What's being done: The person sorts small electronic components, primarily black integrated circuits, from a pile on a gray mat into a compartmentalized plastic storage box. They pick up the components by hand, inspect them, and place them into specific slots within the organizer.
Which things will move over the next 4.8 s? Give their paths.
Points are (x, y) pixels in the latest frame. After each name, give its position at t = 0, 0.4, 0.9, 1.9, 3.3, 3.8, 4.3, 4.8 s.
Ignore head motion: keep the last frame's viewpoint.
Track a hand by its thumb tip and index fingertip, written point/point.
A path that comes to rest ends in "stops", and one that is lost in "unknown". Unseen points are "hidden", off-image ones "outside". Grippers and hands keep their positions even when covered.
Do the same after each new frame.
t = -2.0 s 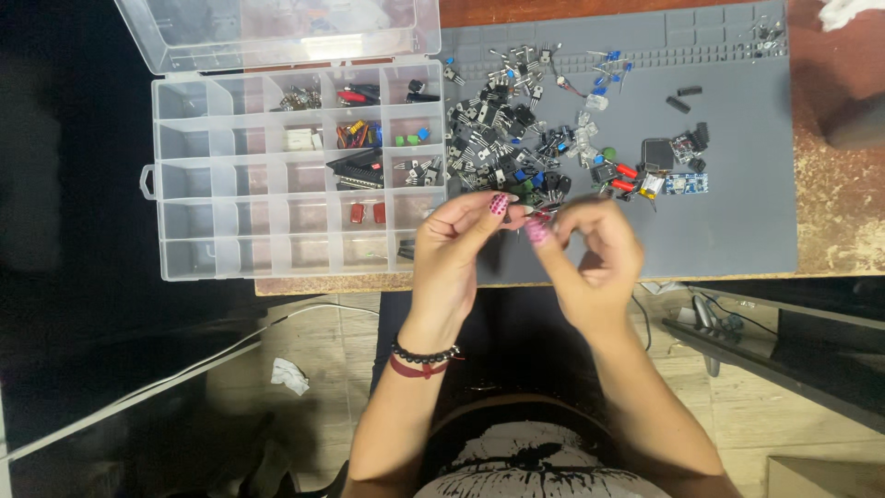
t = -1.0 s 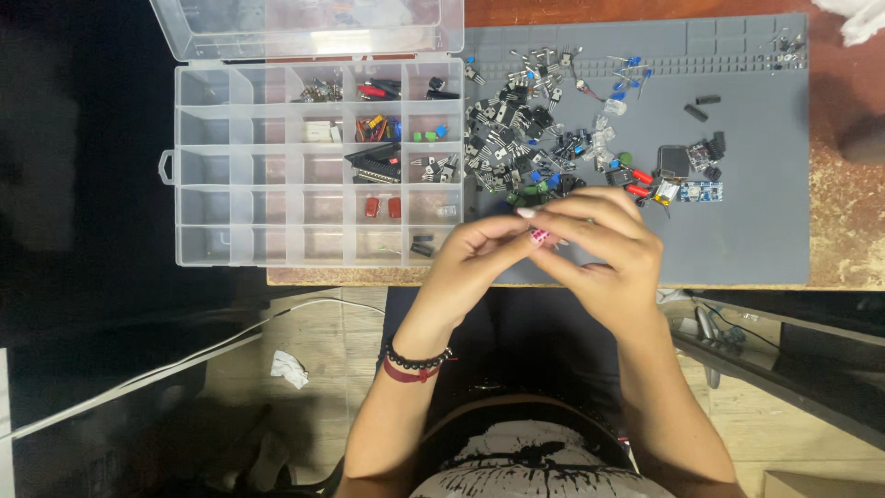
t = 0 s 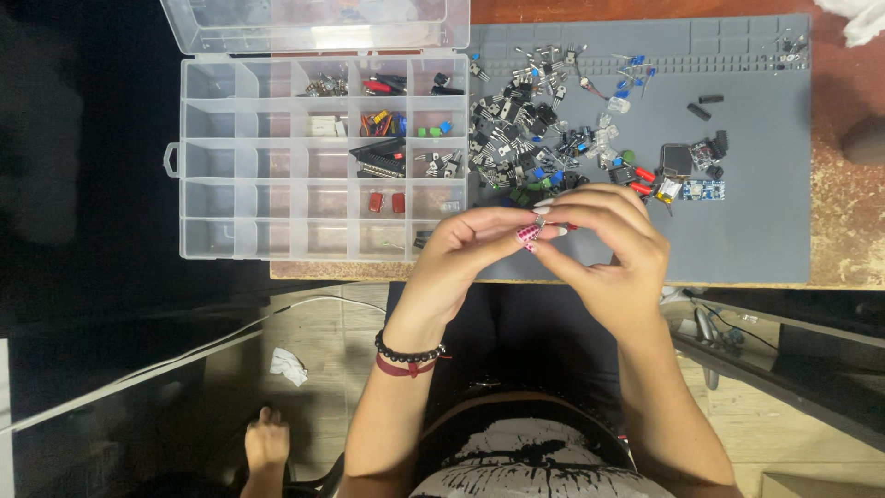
black integrated circuit chip: (539, 224) (536, 233) (531, 234) (523, 248) (527, 234) (536, 234) (522, 234) (516, 255)
left hand: (540, 237)/(549, 212) (537, 246)/(541, 218) (532, 249)/(528, 221) (535, 262)/(527, 247) (512, 239)/(511, 266) (527, 249)/(525, 225) (506, 244)/(500, 226) (530, 269)/(519, 242)
right hand: (524, 233)/(543, 214) (520, 247)/(536, 226) (516, 244)/(531, 226) (529, 229)/(535, 257) (540, 235)/(523, 251) (552, 235)/(522, 242) (522, 274)/(553, 215) (506, 264)/(507, 248)

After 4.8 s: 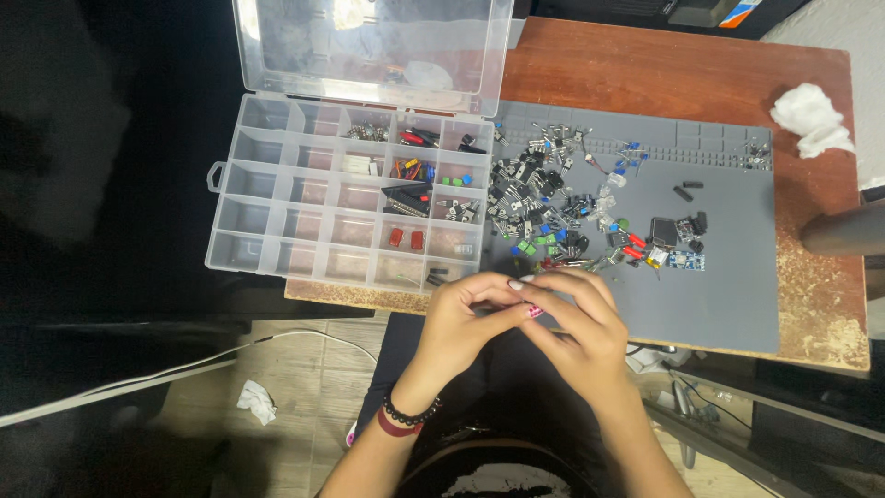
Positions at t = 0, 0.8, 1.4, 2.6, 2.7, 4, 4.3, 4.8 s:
black integrated circuit chip: (526, 299) (523, 308) (525, 297) (544, 303) (545, 305) (533, 305) (517, 303) (483, 303)
left hand: (536, 313)/(527, 289) (523, 315)/(533, 298) (523, 318)/(523, 281) (538, 311)/(543, 293) (530, 312)/(545, 297) (535, 323)/(533, 299) (525, 316)/(511, 293) (503, 312)/(497, 297)
right hand: (516, 306)/(520, 290) (511, 321)/(522, 292) (512, 312)/(522, 290) (523, 314)/(536, 294) (525, 319)/(539, 297) (521, 321)/(529, 304) (510, 310)/(510, 301) (486, 307)/(488, 301)

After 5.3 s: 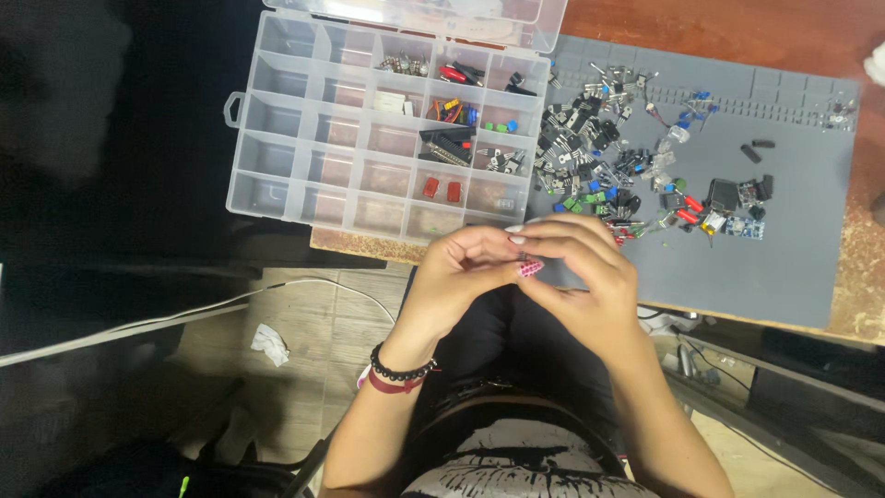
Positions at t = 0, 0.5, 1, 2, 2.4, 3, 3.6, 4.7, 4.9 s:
black integrated circuit chip: (523, 257) (525, 261) (530, 260) (500, 242) stops
black integrated circuit chip: (763, 142) (763, 142) (763, 142) (763, 142) (763, 142) (697, 176) (620, 215) (607, 232) (604, 230)
left hand: (525, 270)/(519, 242) (515, 248)/(530, 244) (526, 259)/(537, 249) (490, 251)/(493, 231) (519, 249)/(516, 223) (570, 261)/(571, 241) (604, 222)/(613, 240) (601, 228)/(595, 256) (593, 222)/(592, 258)
right hand: (510, 262)/(519, 247) (509, 275)/(527, 251) (514, 276)/(528, 245) (712, 234)/(720, 228) (780, 165)/(795, 158) (753, 154)/(766, 153) (636, 217)/(623, 212) (619, 231)/(605, 231) (625, 229)/(601, 242)

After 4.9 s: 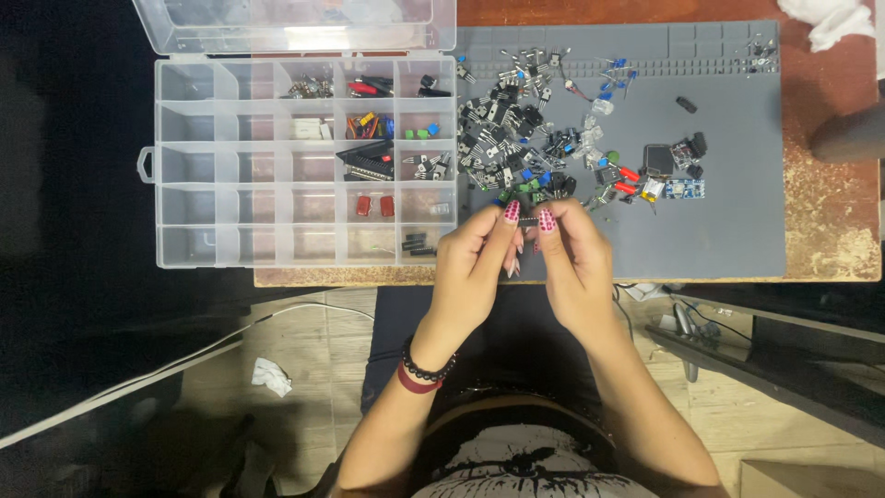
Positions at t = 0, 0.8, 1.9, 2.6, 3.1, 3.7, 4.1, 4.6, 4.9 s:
black integrated circuit chip: (528, 219) (529, 228) (539, 237) (533, 243) (523, 241) (525, 247) (527, 241) (526, 248) (521, 250)
left hand: (511, 214)/(519, 250) (510, 223)/(522, 261) (540, 258)/(550, 225) (538, 259)/(547, 233) (531, 254)/(537, 226) (532, 259)/(546, 226) (529, 258)/(539, 226) (534, 265)/(537, 236) (534, 264)/(540, 238)
right hand: (547, 215)/(529, 231) (563, 217)/(541, 213) (522, 247)/(525, 237) (522, 253)/(520, 243) (517, 251)/(514, 244) (521, 250)/(506, 234) (513, 248)/(513, 239) (512, 256)/(510, 249) (512, 259)/(524, 252)

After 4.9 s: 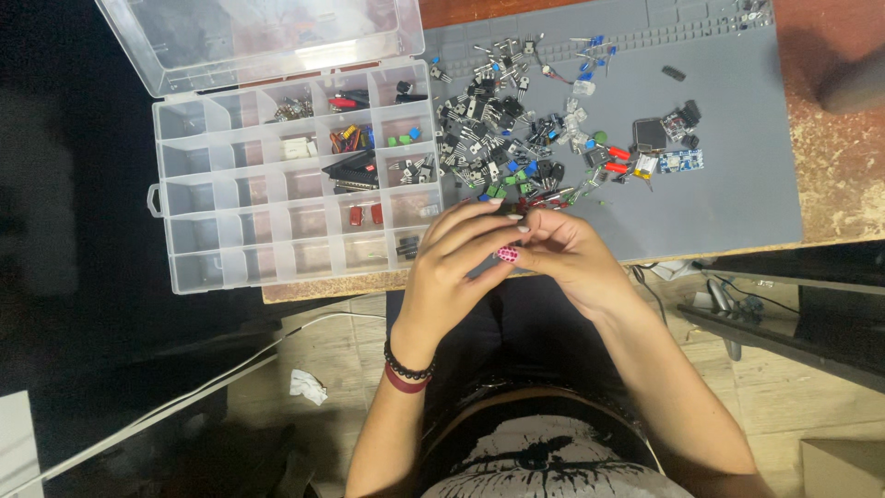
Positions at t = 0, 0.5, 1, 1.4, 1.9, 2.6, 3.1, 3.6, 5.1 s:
black integrated circuit chip: (512, 245) (502, 239) (511, 240) (506, 243) (512, 246) (486, 259) (499, 268) (509, 268) (528, 239)
left hand: (523, 258)/(524, 231) (510, 250)/(503, 234) (500, 246)/(502, 250) (491, 238)/(503, 264) (514, 251)/(511, 229) (498, 263)/(490, 243) (490, 268)/(502, 242) (505, 276)/(510, 248) (530, 252)/(536, 208)
right hand: (508, 254)/(520, 246) (514, 236)/(508, 245) (521, 227)/(525, 254) (521, 230)/(518, 266) (521, 231)/(496, 246) (477, 269)/(475, 257) (487, 282)/(497, 257) (499, 287)/(505, 268) (523, 254)/(541, 215)

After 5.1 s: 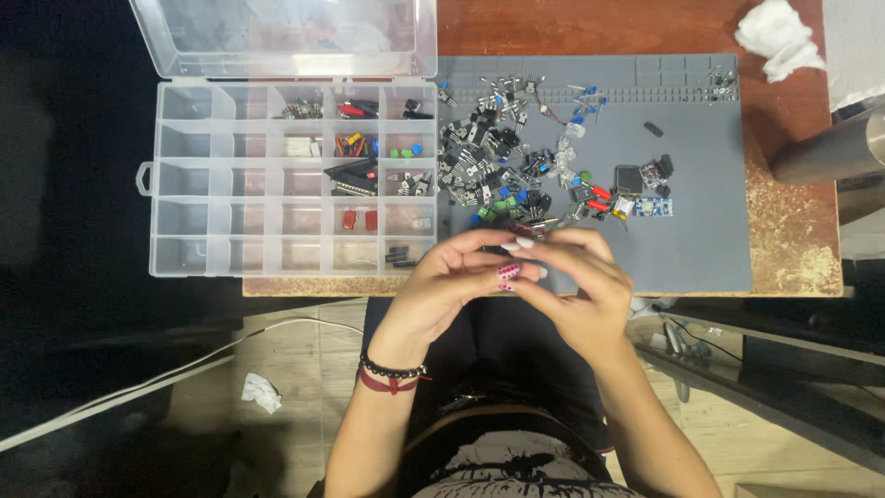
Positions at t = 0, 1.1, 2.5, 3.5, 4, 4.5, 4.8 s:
black integrated circuit chip: (513, 263) (488, 259) (462, 255) (463, 249) (463, 250) (461, 260) (468, 258)
left hand: (513, 275)/(522, 236) (475, 259)/(482, 236) (466, 263)/(475, 242) (454, 254)/(461, 231) (457, 261)/(464, 243) (469, 275)/(463, 243) (468, 267)/(472, 247)
right hand: (506, 277)/(527, 243) (487, 269)/(505, 239) (458, 265)/(471, 244) (457, 259)/(476, 232) (459, 266)/(480, 236) (460, 270)/(469, 247) (461, 269)/(472, 246)

